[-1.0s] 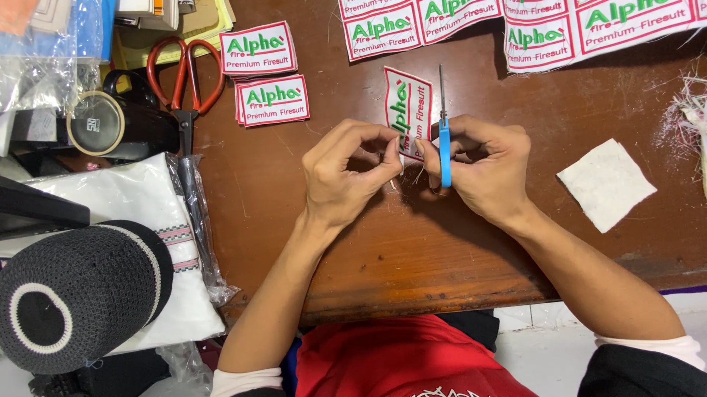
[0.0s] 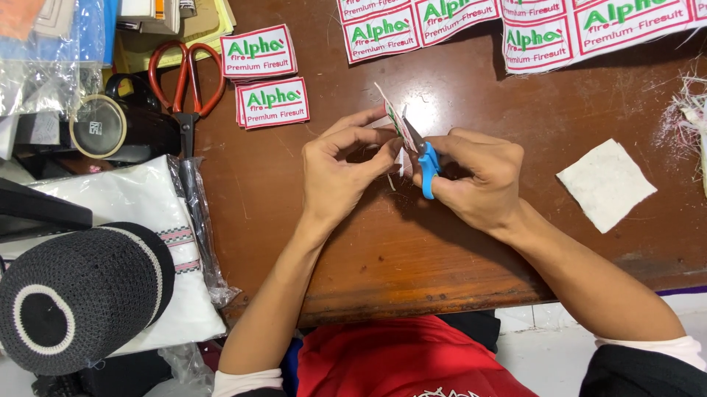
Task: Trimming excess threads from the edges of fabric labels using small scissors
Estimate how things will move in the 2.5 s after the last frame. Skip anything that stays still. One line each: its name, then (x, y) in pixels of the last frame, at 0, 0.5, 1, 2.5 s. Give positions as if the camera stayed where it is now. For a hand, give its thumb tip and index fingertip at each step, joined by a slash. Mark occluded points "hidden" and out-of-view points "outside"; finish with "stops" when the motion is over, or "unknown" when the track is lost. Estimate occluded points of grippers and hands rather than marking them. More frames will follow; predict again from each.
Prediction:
small blue-handled scissors: (425, 157) (424, 157) (430, 153) (417, 169)
Alpha Premium Firesuit fabric label: (400, 127) (396, 130) (397, 124) (386, 112)
left hand: (397, 144)/(392, 137) (395, 147)/(391, 143) (392, 151)/(389, 143) (361, 128)/(354, 128)
right hand: (407, 158)/(418, 151) (405, 160)/(416, 153) (406, 159)/(419, 148) (404, 209)/(414, 202)

